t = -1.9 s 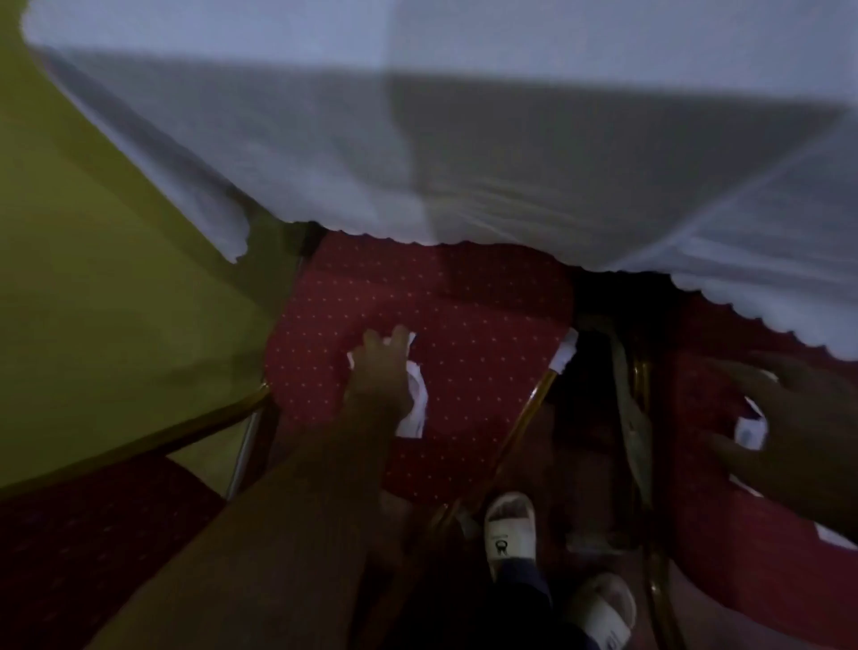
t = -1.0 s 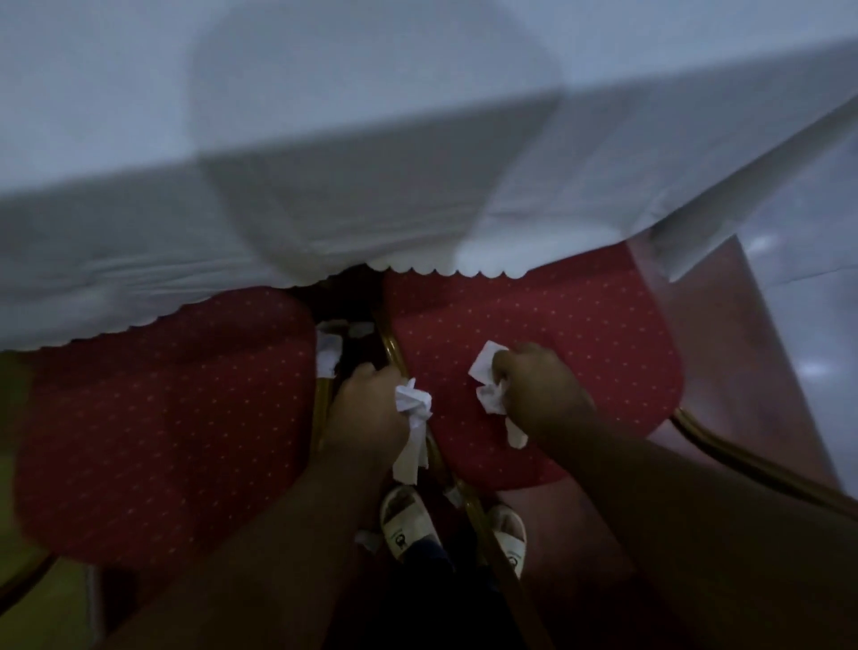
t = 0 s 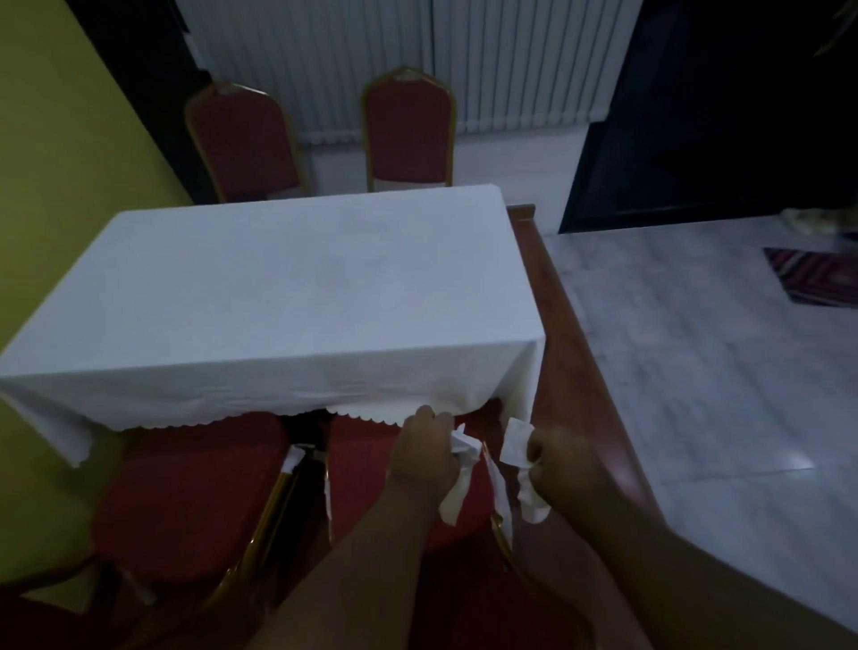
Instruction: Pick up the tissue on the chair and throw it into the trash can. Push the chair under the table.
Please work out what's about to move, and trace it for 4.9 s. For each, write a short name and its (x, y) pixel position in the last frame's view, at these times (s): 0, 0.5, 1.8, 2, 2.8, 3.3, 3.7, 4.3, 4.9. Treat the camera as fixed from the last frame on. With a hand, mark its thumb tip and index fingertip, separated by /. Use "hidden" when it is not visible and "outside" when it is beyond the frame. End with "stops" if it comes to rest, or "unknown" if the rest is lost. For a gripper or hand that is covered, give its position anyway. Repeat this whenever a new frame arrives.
crumpled white tissue: (463, 465) (628, 391) (529, 320) (522, 315) hidden hidden hidden hidden hidden
crumpled white tissue: (523, 462) (636, 396) (519, 319) (528, 316) hidden hidden hidden hidden hidden
left hand: (448, 447)/(447, 436) (611, 377)/(604, 379) unknown
right hand: (537, 465)/(529, 463) (666, 393)/(662, 394) (528, 312)/(528, 314) (530, 303)/(531, 306) (535, 271)/(507, 260) (458, 464)/(401, 431) (299, 552)/(259, 503) (108, 630)/(110, 549) outside

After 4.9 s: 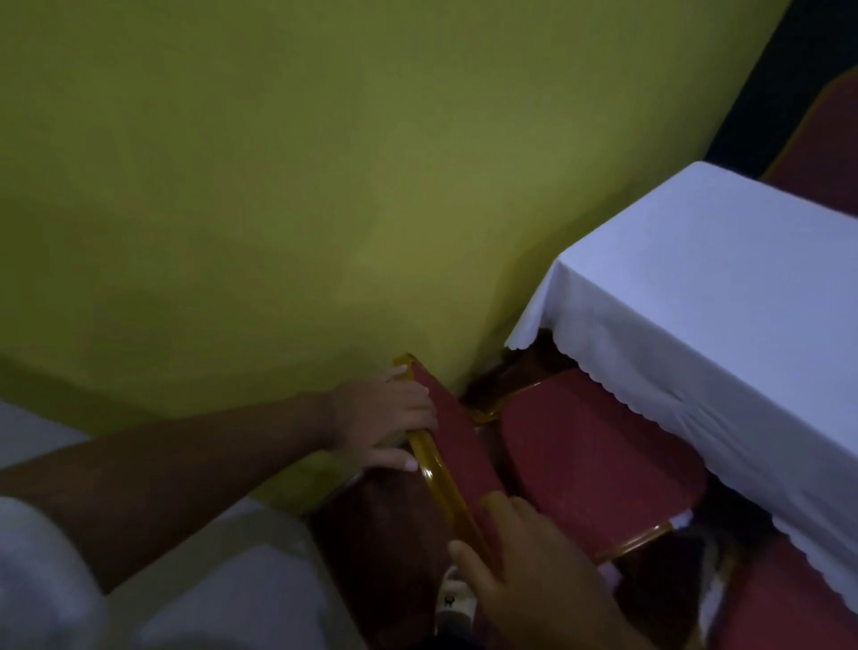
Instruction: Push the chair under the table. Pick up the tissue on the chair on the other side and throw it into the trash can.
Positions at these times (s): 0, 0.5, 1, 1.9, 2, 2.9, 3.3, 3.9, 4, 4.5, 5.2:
red chair with gold frame: (563, 462) (565, 463) (588, 467) (613, 453) (620, 450) (683, 492) stops
red chair with gold frame: (784, 603) (784, 603) (784, 603) (784, 603) (784, 603) outside outside outside outside outside outside
left hand: (420, 461)/(432, 423) (427, 440)/(427, 412) (530, 491)/(508, 450) (613, 458)/(593, 433) (675, 503)/(656, 465) unknown
right hand: (450, 542)/(471, 507) (427, 493)/(444, 466) (533, 530)/(563, 527) (632, 514)/(659, 496) (694, 567)/(710, 541) unknown

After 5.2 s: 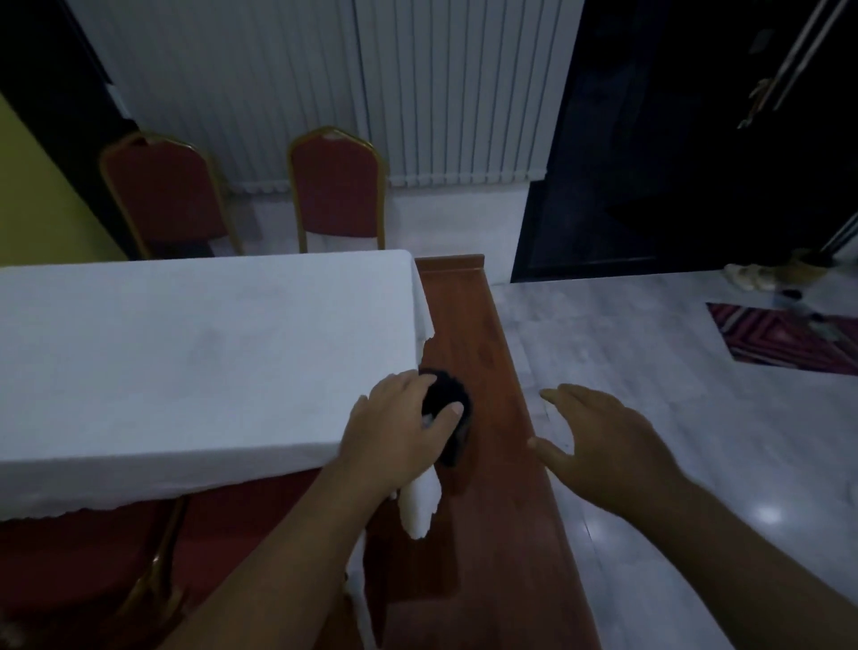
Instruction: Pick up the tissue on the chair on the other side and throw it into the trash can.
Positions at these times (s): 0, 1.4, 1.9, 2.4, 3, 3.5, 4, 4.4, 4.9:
small crumpled white tissue: hidden (191, 293) (191, 293) (191, 293) (203, 292) (282, 292) (348, 280) (351, 187) (468, 256)
white tissue with dark wrapper: hidden (326, 290) (326, 290) (326, 290) (326, 290) (326, 290) (339, 290) (343, 202) (458, 262)
left hand: (458, 403)/(436, 376) (383, 172)/(365, 181) (320, 176)/(303, 185) (236, 245)/(223, 249) (208, 297)/(207, 299) (297, 293)/(292, 292) (359, 278)/(354, 280) (363, 185)/(352, 186) (468, 247)/(461, 250)
right hand: (528, 437)/(544, 383) (410, 158)/(396, 153) (335, 163)/(318, 162) (256, 208)/(239, 205) (250, 258)/(236, 258) (312, 281)/(290, 283) (349, 274)/(341, 276) (356, 183)/(346, 183) (459, 241)/(456, 245)

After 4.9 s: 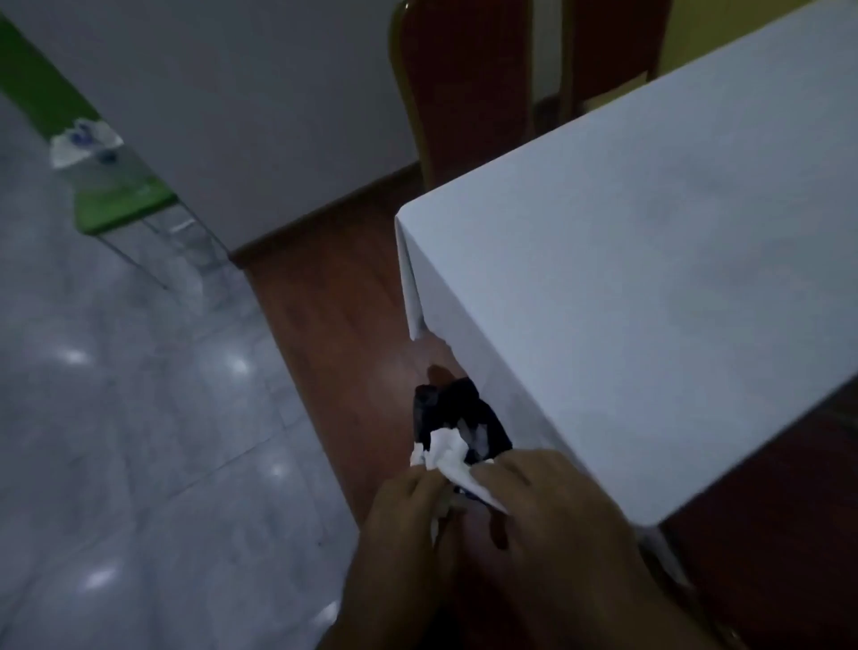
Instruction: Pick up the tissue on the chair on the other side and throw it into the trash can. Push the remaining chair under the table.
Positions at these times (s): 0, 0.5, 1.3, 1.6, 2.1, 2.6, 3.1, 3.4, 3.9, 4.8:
small crumpled white tissue: (434, 453) (436, 413) hidden hidden hidden hidden hidden hidden hidden hidden
white tissue with dark wrapper: (472, 482) (459, 414) hidden hidden hidden hidden hidden hidden hidden hidden
left hand: (455, 510)/(462, 473) (459, 441)/(453, 414) (654, 497)/(618, 419) outside outside outside outside outside outside outside
right hand: (483, 508)/(477, 474) (458, 426)/(457, 400) (674, 575)/(667, 469) outside outside outside outside outside outside outside

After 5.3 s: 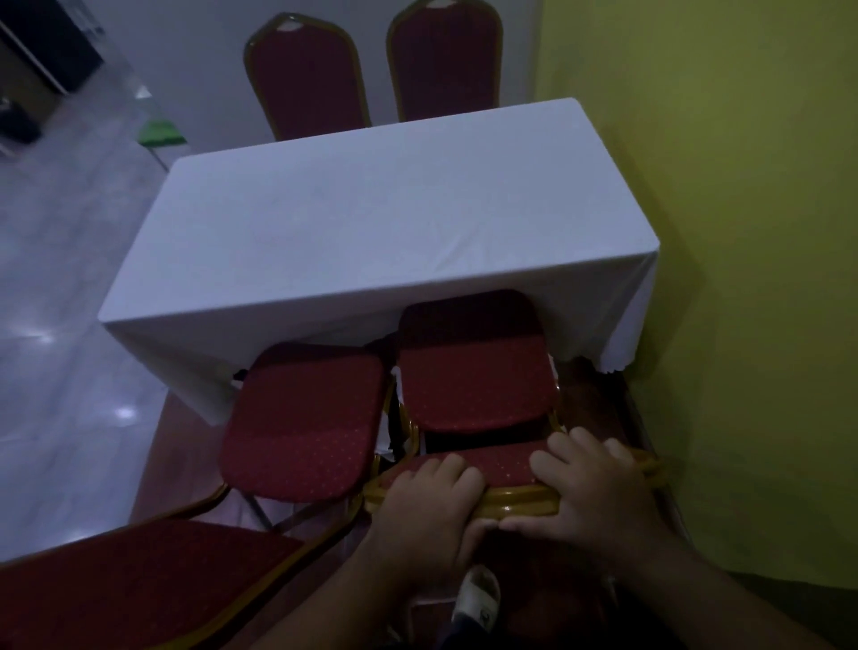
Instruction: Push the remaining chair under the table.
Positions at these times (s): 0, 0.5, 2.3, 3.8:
red chair with gold frame: (479, 391) (476, 371) (437, 368) (437, 368)
red chair with gold frame: (302, 440) (302, 440) (284, 449) (303, 395)
left hand: (505, 514)/(476, 495) (476, 427)/(453, 413) outside (101, 474)/(122, 472)
right hand: (502, 518)/(545, 478) (485, 427)/(535, 407) outside/(65, 648) (153, 481)/(193, 458)

